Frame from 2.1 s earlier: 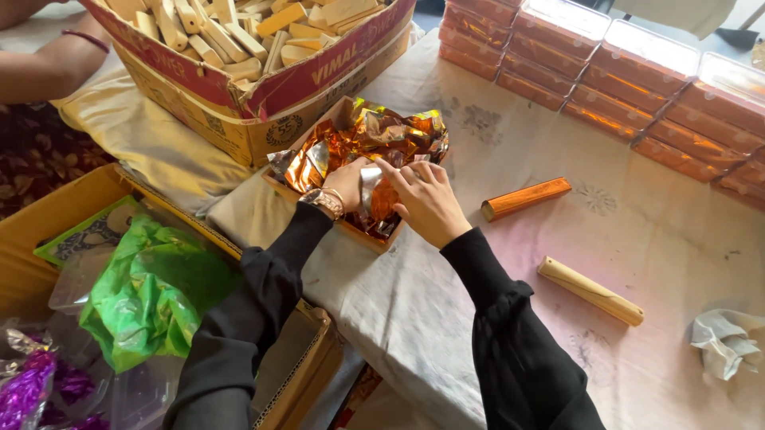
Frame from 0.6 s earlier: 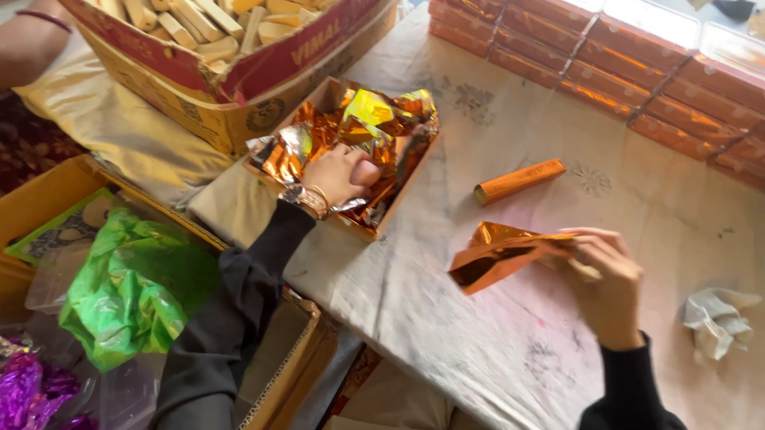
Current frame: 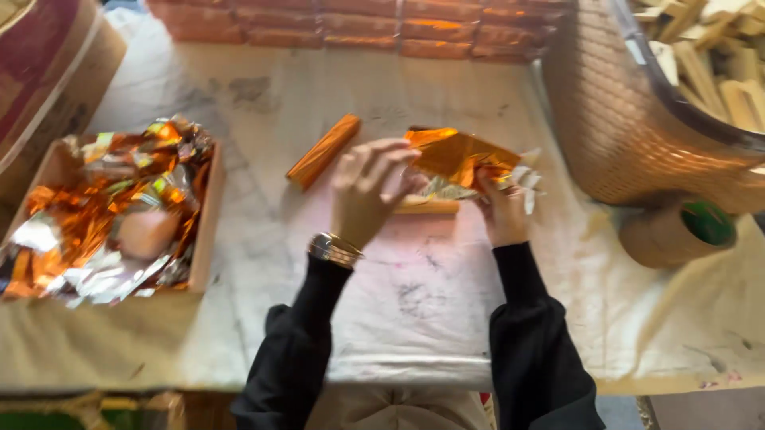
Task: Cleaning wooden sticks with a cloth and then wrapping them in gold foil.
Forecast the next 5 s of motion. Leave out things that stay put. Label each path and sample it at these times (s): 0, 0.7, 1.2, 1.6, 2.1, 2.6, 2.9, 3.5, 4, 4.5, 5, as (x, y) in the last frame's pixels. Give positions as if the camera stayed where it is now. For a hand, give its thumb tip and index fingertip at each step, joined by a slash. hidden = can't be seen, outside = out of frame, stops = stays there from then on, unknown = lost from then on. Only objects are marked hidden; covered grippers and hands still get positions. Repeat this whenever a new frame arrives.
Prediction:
orange-gold foil sheet with silver back: (460, 161) (425, 177) (442, 201) (422, 152) (424, 149) (407, 185) (369, 160) (381, 137) (397, 169) (414, 167) (417, 175)
pale wooden stick: (418, 207) (418, 207) (418, 207) (418, 207) (418, 207) (418, 207) (418, 206) (417, 207) (478, 167) (427, 189) (437, 193)
left hand: (419, 180)/(413, 154) (377, 170)/(381, 177) (411, 201)/(398, 176) (355, 161)/(340, 154) (450, 235)/(437, 192) (407, 209)/(420, 184) (372, 184)/(381, 159) (378, 176)/(382, 162) (412, 211)/(420, 196) (450, 258)/(442, 217) (401, 219)/(391, 196)
right hand: (486, 174)/(491, 165) (465, 187)/(463, 180) (469, 191)/(464, 183) (474, 185)/(472, 181) (455, 196)/(451, 175) (466, 188)/(455, 177) (433, 213)/(443, 180) (435, 222)/(435, 194) (480, 191)/(496, 169) (445, 207)/(449, 180) (450, 211)/(455, 185)

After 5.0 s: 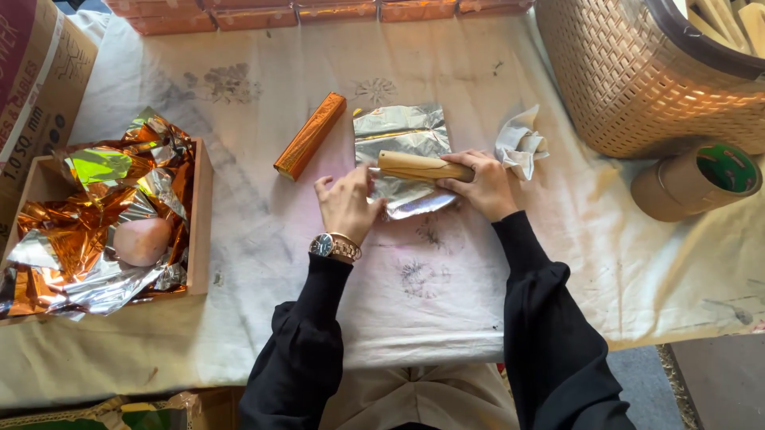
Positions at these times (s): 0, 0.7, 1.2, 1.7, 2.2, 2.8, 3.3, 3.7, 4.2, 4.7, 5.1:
orange-gold foil sheet with silver back: (403, 149) (397, 156) (398, 158) (403, 164) (400, 165) (401, 166) (396, 153) (394, 154) (395, 158) (403, 169) (401, 170)
pale wooden stick: (424, 167) (406, 187) (409, 186) (410, 187) (410, 189) (414, 186) (413, 182) (410, 185) (409, 190) (408, 195) (408, 197)
left hand: (389, 198)/(378, 174) (380, 205)/(371, 175) (381, 200)/(372, 175) (380, 201)/(365, 184) (400, 210)/(383, 180) (397, 196)/(401, 181) (391, 187)/(396, 180) (391, 186)/(391, 180) (388, 189)/(389, 182) (387, 188)/(388, 181) (394, 200)/(387, 188)
right hand: (440, 184)/(443, 157) (429, 199)/(426, 173) (432, 197)/(434, 170) (435, 196)/(436, 172) (433, 195)/(434, 176) (435, 196)/(434, 174) (438, 192)/(433, 172) (440, 180)/(438, 169) (437, 188)/(436, 179) (441, 188)/(438, 177) (438, 193)/(432, 182)

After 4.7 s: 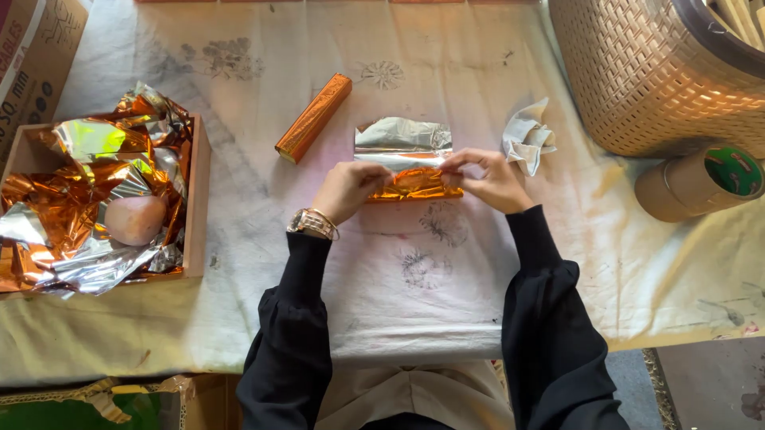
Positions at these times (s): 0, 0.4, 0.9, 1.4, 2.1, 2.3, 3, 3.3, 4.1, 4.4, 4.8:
left hand: (389, 179)/(390, 172) (396, 191)/(389, 179) (402, 210)/(395, 189) (414, 233)/(402, 212) (402, 220)/(400, 208) (400, 220)/(398, 208) (398, 211)/(394, 184) (389, 205)/(390, 188) (387, 202)/(384, 183) stops
right hand: (444, 180)/(441, 169) (441, 185)/(434, 173) (437, 195)/(435, 189) (436, 194)/(429, 187) (436, 192)/(429, 187) (436, 193)/(429, 186) (437, 199)/(430, 188) (438, 195)/(432, 186) (461, 186)/(458, 179) (460, 185)/(453, 176) (433, 181)/(437, 173)

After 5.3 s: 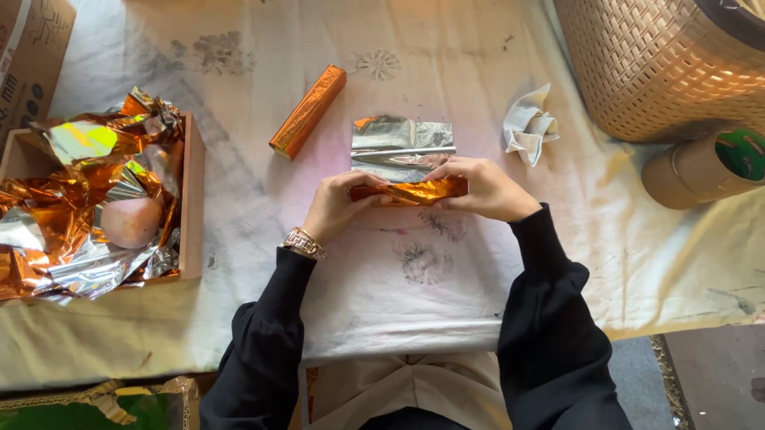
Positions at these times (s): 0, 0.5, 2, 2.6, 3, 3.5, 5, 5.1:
left hand: (382, 197)/(381, 184) (378, 199)/(377, 183) (385, 209)/(383, 179) (377, 203)/(367, 175) (371, 198)/(362, 167) (369, 197)/(360, 170) (388, 171)/(356, 120) (388, 174)/(361, 119)
right hand: (443, 207)/(428, 176) (442, 201)/(438, 181) (443, 205)/(431, 174) (443, 204)/(435, 177) (444, 204)/(435, 175) (442, 192)/(441, 171) (441, 170)/(452, 160) (440, 170)/(453, 155)

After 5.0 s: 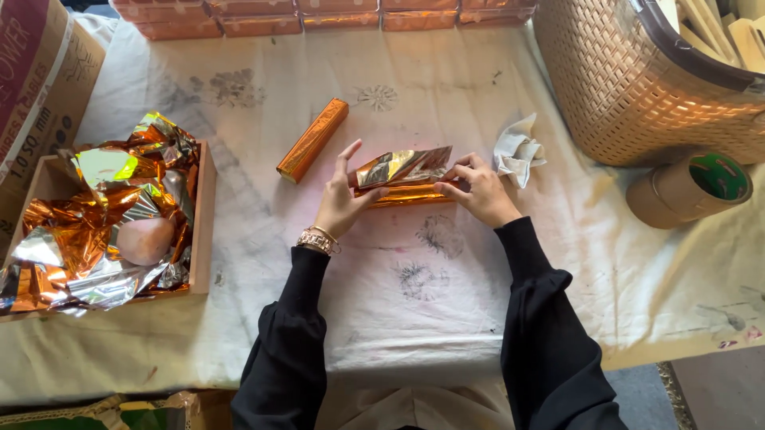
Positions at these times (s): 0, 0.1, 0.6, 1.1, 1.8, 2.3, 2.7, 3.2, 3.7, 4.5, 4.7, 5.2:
orange-gold foil sheet with silver back: (404, 176) (404, 175) (407, 184) (410, 183) (408, 190) (409, 190) (410, 191) (411, 189) (412, 187) (353, 152) (346, 148) (344, 146)
pale wooden stick: (406, 193) (405, 194) (407, 194) (410, 190) (408, 191) (409, 191) (410, 191) (411, 189) (412, 187) (353, 152) (346, 148) (344, 146)
left hand: (386, 188)/(357, 142) (386, 191)/(361, 141) (386, 199)/(373, 145) (387, 200)/(366, 136) (384, 193)/(382, 182) (385, 202)/(383, 188) (384, 193)/(387, 188) (392, 206)/(388, 184) (388, 192)/(385, 183) (348, 177)/(334, 155) (346, 174)/(326, 155) (340, 170)/(321, 156)
right hand: (437, 188)/(447, 179) (436, 188)/(449, 174) (435, 190)/(454, 134) (439, 199)/(444, 143) (442, 201)/(437, 173) (444, 190)/(439, 174) (441, 192)/(440, 176) (439, 186)/(438, 175) (438, 189)/(438, 171) (443, 176)/(446, 152) stops

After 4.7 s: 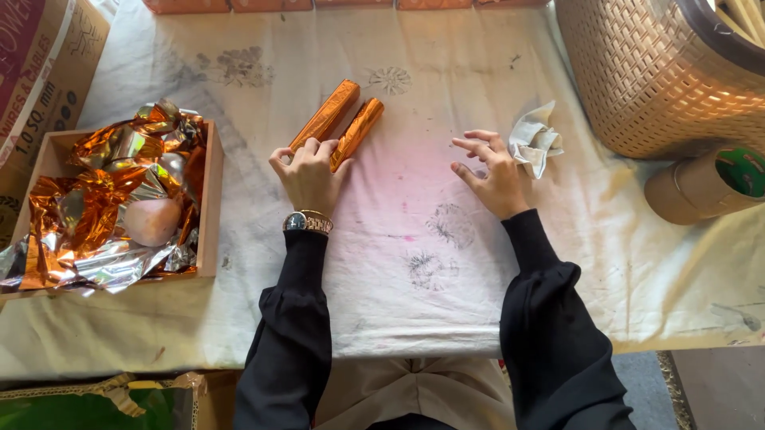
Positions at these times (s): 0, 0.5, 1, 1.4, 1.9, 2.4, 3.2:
left hand: (353, 161)/(333, 140) (348, 156)/(328, 141) (335, 144)/(323, 136) (345, 150)/(329, 142) (347, 160)/(328, 141) (341, 149)/(322, 141) (329, 140)/(322, 138)
right hand: (453, 167)/(456, 141) (453, 167)/(454, 143) (454, 167)/(454, 143) (454, 167)/(455, 145) (454, 168)/(453, 145) (454, 167)/(453, 145) (471, 158)/(472, 139)

